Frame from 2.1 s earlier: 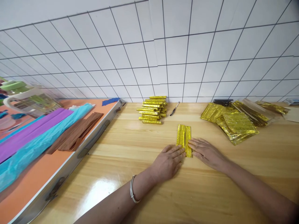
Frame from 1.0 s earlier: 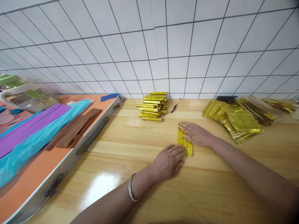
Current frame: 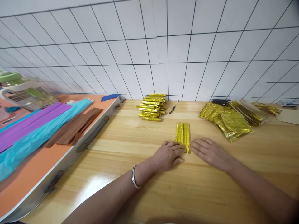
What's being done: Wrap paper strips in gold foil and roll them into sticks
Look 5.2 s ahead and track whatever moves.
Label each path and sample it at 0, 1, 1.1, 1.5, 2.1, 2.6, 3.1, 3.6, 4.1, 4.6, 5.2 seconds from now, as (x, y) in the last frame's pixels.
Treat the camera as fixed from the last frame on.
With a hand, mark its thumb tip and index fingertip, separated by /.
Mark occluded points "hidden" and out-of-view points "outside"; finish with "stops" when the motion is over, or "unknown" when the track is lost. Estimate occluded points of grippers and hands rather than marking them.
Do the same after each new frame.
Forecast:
left hand: (183, 161)/(188, 151) (181, 153)/(188, 151) (182, 154)/(188, 151) (182, 151)/(186, 149) (184, 152)/(185, 150) (182, 153)/(184, 145) (176, 152)/(179, 150) (176, 147)/(179, 148) (176, 145)/(176, 148) (175, 144)/(177, 146) (181, 152)/(182, 151)
right hand: (199, 152)/(189, 148) (195, 153)/(189, 153) (195, 153)/(189, 152) (195, 155)/(189, 151) (194, 152)/(189, 151) (192, 151)/(188, 150) (191, 151)/(188, 149) (190, 151)/(188, 150) (189, 147)/(189, 150) stops

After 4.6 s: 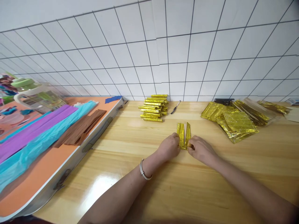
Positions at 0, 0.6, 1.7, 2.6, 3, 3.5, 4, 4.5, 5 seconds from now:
left hand: (177, 145)/(178, 147) (182, 152)/(184, 151) (181, 161)/(184, 153) (183, 162)/(188, 152) (183, 160)/(188, 152) (182, 159)/(188, 153) (182, 159)/(188, 153) (179, 162)/(187, 152) (174, 153)/(178, 144)
right hand: (191, 148)/(192, 149) (192, 148)/(192, 149) (189, 149)/(189, 150) (190, 148)/(190, 150) (190, 148)/(191, 150) (192, 147)/(193, 149) (194, 148)/(193, 148) (192, 161)/(186, 151) (192, 160)/(185, 151)

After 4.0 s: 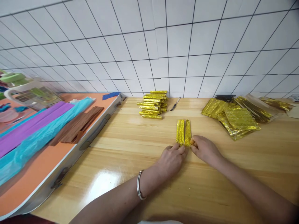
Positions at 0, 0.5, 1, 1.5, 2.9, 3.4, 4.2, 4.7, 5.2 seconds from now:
folded gold foil sheet: (184, 133) (184, 133) (184, 133) (184, 133) (184, 133) (193, 140) (193, 142) (193, 158) (192, 158)
left hand: (182, 157)/(188, 151) (180, 160)/(187, 149) (174, 151)/(179, 142) (176, 145)/(178, 145) (182, 159)/(184, 152) (183, 152)/(183, 151) (187, 155)/(183, 151) (180, 137)/(183, 132) (183, 155)/(187, 144)
right hand: (194, 146)/(193, 146) (193, 159)/(186, 149) (192, 158)/(186, 149) (192, 158)/(186, 148) (195, 157)/(188, 148) (184, 175)/(183, 160) (205, 138)/(199, 130) (210, 191)/(199, 182) (191, 154)/(186, 141)

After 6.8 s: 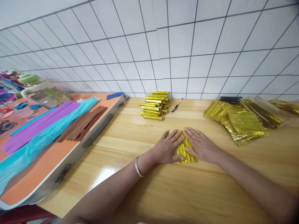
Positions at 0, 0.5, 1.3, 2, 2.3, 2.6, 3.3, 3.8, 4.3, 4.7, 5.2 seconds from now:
folded gold foil sheet: (186, 147) (186, 143) (185, 142) (184, 141) (184, 140) (184, 140) (185, 139) stops
right hand: (187, 149)/(184, 133) (187, 145)/(185, 129) (202, 164)/(196, 149) (198, 154)/(192, 152) (196, 153)/(192, 152) (195, 154)/(192, 151) (192, 155)/(188, 152) (191, 153)/(190, 154) (192, 151)/(191, 152) (191, 150)/(192, 151) (192, 151)/(192, 150)

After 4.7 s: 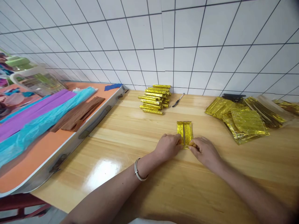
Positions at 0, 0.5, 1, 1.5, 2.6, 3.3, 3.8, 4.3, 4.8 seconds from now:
folded gold foil sheet: (185, 134) (185, 134) (186, 135) (185, 135) (183, 133) (178, 135) (180, 135) (181, 134) (185, 136)
left hand: (180, 146)/(180, 144) (186, 153)/(187, 153) (184, 161)/(187, 155) (180, 166)/(188, 153) (186, 166)/(190, 158) (156, 132)/(162, 127) (167, 137)/(173, 129) (175, 145)/(176, 130) (168, 139)/(174, 131)
right hand: (191, 146)/(192, 148) (192, 147)/(191, 146) (201, 147)/(198, 145) (194, 168)/(187, 152) (199, 155)/(193, 143) (192, 142)/(189, 131) (191, 143)/(190, 129) (187, 152)/(187, 133) (203, 149)/(203, 133)

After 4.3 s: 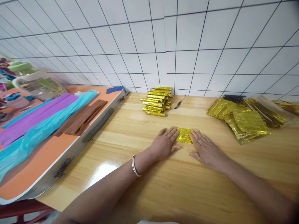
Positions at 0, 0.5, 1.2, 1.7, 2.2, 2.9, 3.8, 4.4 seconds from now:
left hand: (180, 146)/(180, 132) (173, 140)/(178, 133) (174, 143)/(179, 140) (173, 141)/(178, 138) (174, 140)/(176, 140) (176, 140)/(176, 136) (175, 143)/(174, 145) (175, 142)/(178, 140)
right hand: (192, 153)/(191, 135) (208, 149)/(207, 134) (203, 149)/(197, 141) (207, 146)/(199, 142) (201, 142)/(197, 139) (200, 142)/(195, 132) (204, 146)/(200, 147) (204, 145)/(201, 142)

